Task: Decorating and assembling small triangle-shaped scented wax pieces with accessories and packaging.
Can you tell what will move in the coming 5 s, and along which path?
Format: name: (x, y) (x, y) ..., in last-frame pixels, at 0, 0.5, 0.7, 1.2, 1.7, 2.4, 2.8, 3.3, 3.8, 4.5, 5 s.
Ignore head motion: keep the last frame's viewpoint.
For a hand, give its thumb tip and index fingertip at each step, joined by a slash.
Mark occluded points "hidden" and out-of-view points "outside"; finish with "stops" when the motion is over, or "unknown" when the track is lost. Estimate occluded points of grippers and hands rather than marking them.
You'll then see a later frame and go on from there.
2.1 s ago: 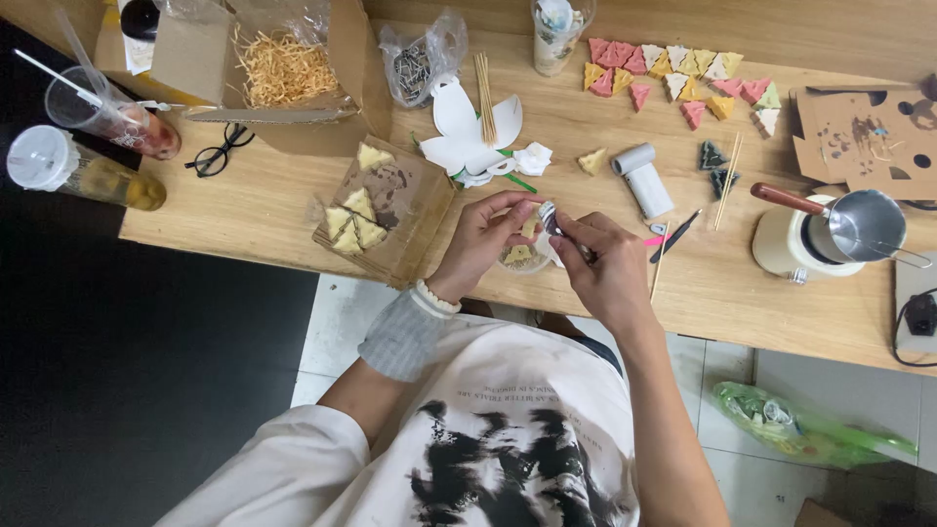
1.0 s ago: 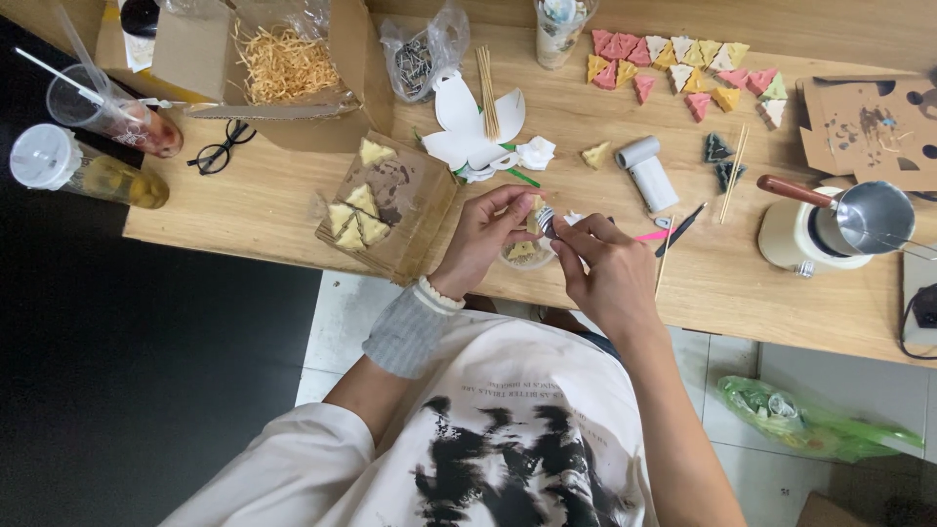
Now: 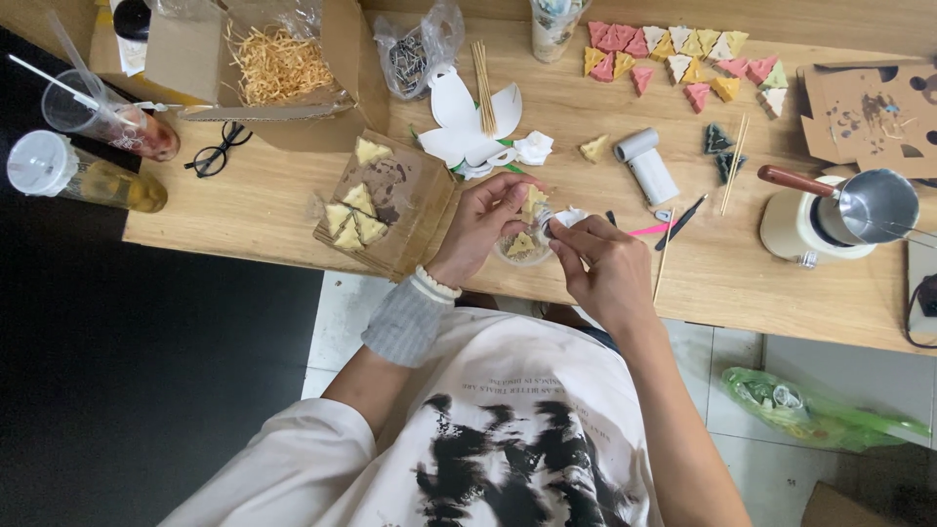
small metal scraper with striped end: (543, 222) (542, 222) (537, 226) (553, 205) (549, 210) (557, 217) (558, 217) (552, 225) (551, 226) (552, 233) (555, 239)
left hand: (523, 188)/(539, 187) (524, 193)/(536, 189) (524, 191)/(537, 187) (529, 203)/(543, 192) (529, 204)/(544, 195) (526, 206)/(541, 195) (530, 203)/(541, 196) (531, 201)/(541, 193) (532, 199)/(543, 190) (536, 210)/(540, 190) (537, 209)/(542, 192)
right hand: (552, 247)/(549, 233) (551, 245)/(547, 231) (545, 245)/(541, 229) (567, 226)/(560, 210) (566, 230)/(550, 218) (580, 244)/(560, 227) (583, 245)/(561, 226) (560, 240)/(554, 225) (561, 239)/(557, 226) (576, 263)/(561, 246) (580, 271)/(563, 250)

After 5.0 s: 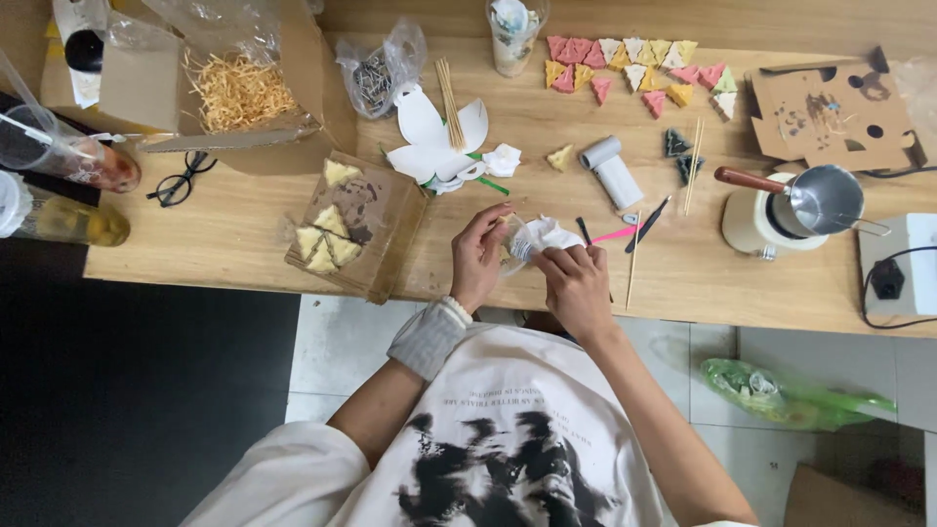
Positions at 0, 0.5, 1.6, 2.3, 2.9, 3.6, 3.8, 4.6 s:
pale yellow tree-shaped wax piece: (511, 230) (510, 231) (476, 229) (485, 238) (487, 234) (491, 242) stops
small metal scraper with striped end: (524, 252) (531, 260) (591, 226) (560, 253) (554, 252) hidden hidden hidden
thin black paintbrush: (583, 231) (583, 231) (583, 231) (583, 231) (608, 239) (577, 229) (578, 231) (568, 243)
left hand: (504, 224)/(508, 207) (505, 224)/(508, 206) (465, 215)/(477, 205) (470, 224)/(483, 218) (481, 217)/(493, 219) (501, 225)/(504, 232) stops
right hand: (550, 282)/(532, 262) (557, 264)/(544, 259) (601, 242)/(594, 245) (596, 260)/(603, 250) (607, 248)/(609, 221) (548, 216)/(547, 224) (547, 221)/(546, 226) (535, 230)/(537, 231)

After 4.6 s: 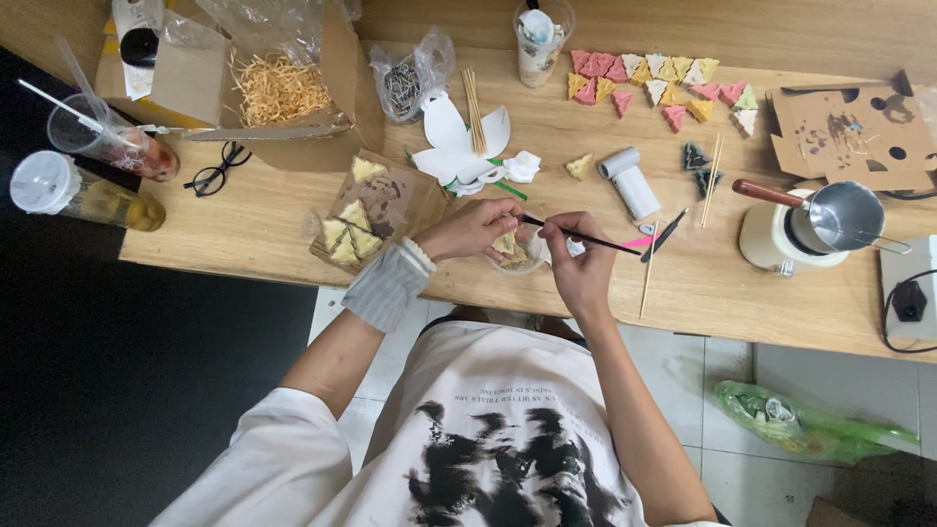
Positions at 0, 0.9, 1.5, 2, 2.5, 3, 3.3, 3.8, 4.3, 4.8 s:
pale yellow tree-shaped wax piece: (505, 243) (516, 235) (518, 232) (513, 224) (515, 223) (519, 218) (520, 224) (512, 223) stops
thin black paintbrush: (583, 237) (592, 231) (596, 230) (596, 241) (566, 248) (572, 243) (560, 245) (589, 243) stops
left hand: (517, 222)/(524, 223) (524, 219)/(535, 224) (522, 225)/(539, 218) (518, 208)/(532, 202) (518, 207)/(534, 197) (518, 205)/(527, 202) (522, 211)/(527, 206) (507, 204)/(521, 200) (499, 205)/(516, 201) (509, 207)/(521, 201)
right hand: (552, 224)/(553, 225) (571, 225)/(564, 228) (567, 220)/(564, 222) (571, 240)/(565, 241) (541, 251)/(541, 248) (543, 238)/(543, 238) (531, 240)/(534, 241) (552, 243)/(550, 236) (563, 236)/(560, 234) (554, 236)/(552, 237)

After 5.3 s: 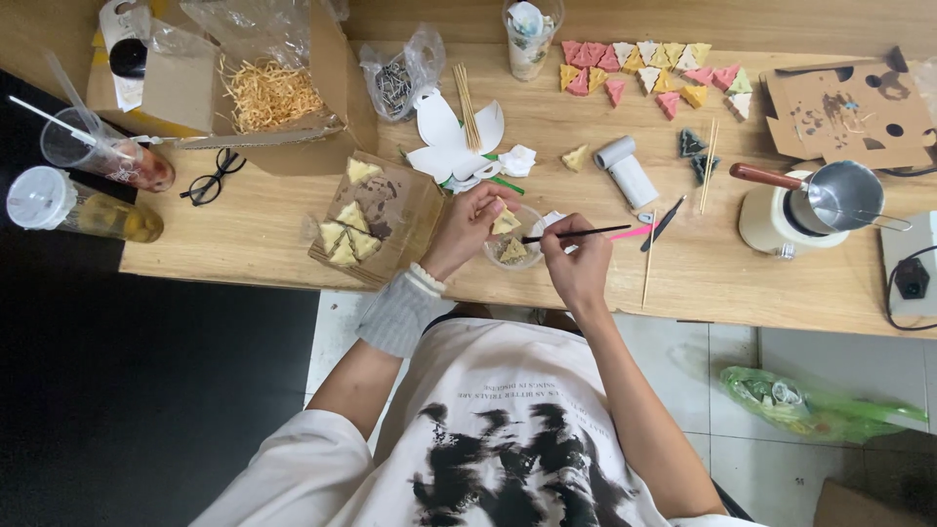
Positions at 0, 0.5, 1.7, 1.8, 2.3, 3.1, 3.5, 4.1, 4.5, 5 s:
pale yellow tree-shaped wax piece: (504, 221) (504, 220) (507, 220) (506, 218) (501, 215) (503, 215) (507, 216) (412, 201) (324, 221) (363, 193)
thin black paintbrush: (575, 233) (570, 232) (587, 223) (588, 227) (575, 232) (575, 225) (585, 232) (606, 233) (365, 220) (278, 189)
left hand: (503, 202)/(514, 197) (497, 198)/(510, 193) (504, 206)/(521, 187) (502, 204)/(517, 183) (492, 198)/(506, 181) (496, 199)/(509, 187) (505, 223)/(512, 198) (396, 191)/(407, 170) (267, 200)/(313, 190) (290, 194)/(343, 187)
right hand: (546, 234)/(546, 234) (544, 230)/(543, 230) (557, 217)/(554, 218) (559, 228)/(555, 229) (547, 230)/(546, 228) (546, 225)/(543, 223) (550, 230)/(550, 228) (602, 221)/(601, 213) (445, 225)/(455, 200) (353, 211)/(368, 178)

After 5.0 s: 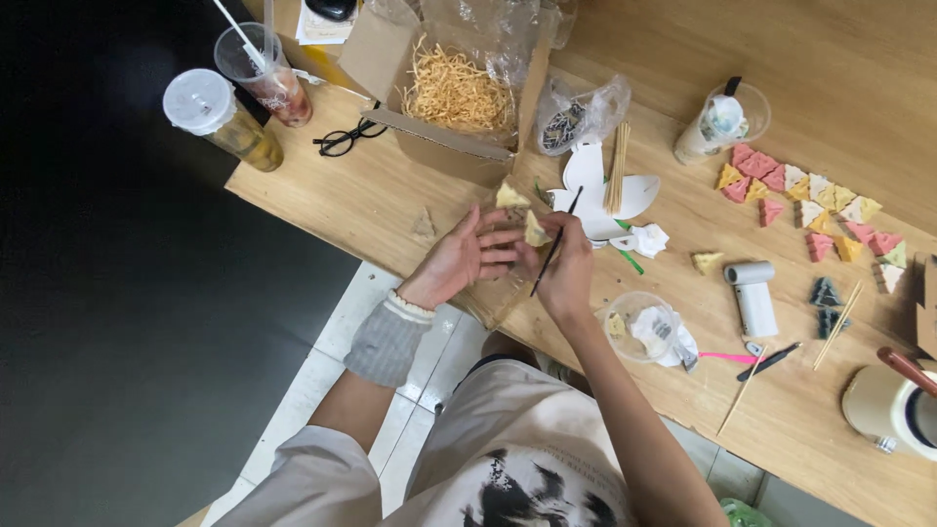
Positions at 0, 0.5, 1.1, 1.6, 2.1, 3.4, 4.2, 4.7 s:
pale yellow tree-shaped wax piece: (534, 230) (547, 230) (562, 231) (559, 240) stops
pale yellow tree-shaped wax piece: (509, 196) (509, 196) (509, 196) (507, 192) (613, 300) (658, 321) (650, 320) (666, 321)
thin black paintbrush: (556, 242) (602, 322) (797, 353) (869, 366) (826, 370) stops
wooden skewer: (741, 389) (741, 389) (741, 389) (741, 389) (741, 389) (779, 418) (779, 423) (754, 433)
left hand: (472, 206)/(511, 214) (533, 234)/(584, 237) (565, 244)/(567, 236) (507, 209)/(519, 182) (642, 335)/(644, 307) (684, 316)/(712, 299) (679, 313)/(708, 299) (698, 318)/(722, 304)
right hand: (519, 244)/(548, 220) (547, 325)/(565, 281) (731, 302)/(722, 297) (818, 337)/(803, 326) (712, 372)/(718, 386) (735, 350)/(743, 356) (729, 355)/(732, 362) (735, 351)/(745, 360)

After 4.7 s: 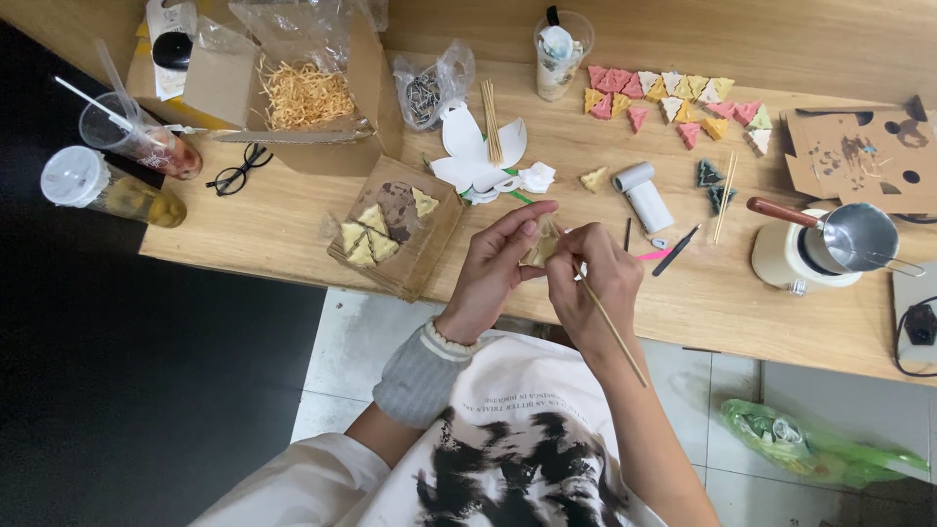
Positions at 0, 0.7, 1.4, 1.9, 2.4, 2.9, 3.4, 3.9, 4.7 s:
wooden skewer: (603, 313) (614, 305) (616, 308) (648, 297) (652, 302) (650, 303) (642, 302) (633, 310) (624, 322)
right hand: (564, 245)/(572, 249) (569, 246)/(573, 246) (572, 247)/(580, 251) (587, 249)/(590, 254) (593, 250)/(592, 255) (590, 251)/(592, 258) (584, 241)/(588, 250) (570, 254)/(573, 258) (565, 253)/(571, 256)

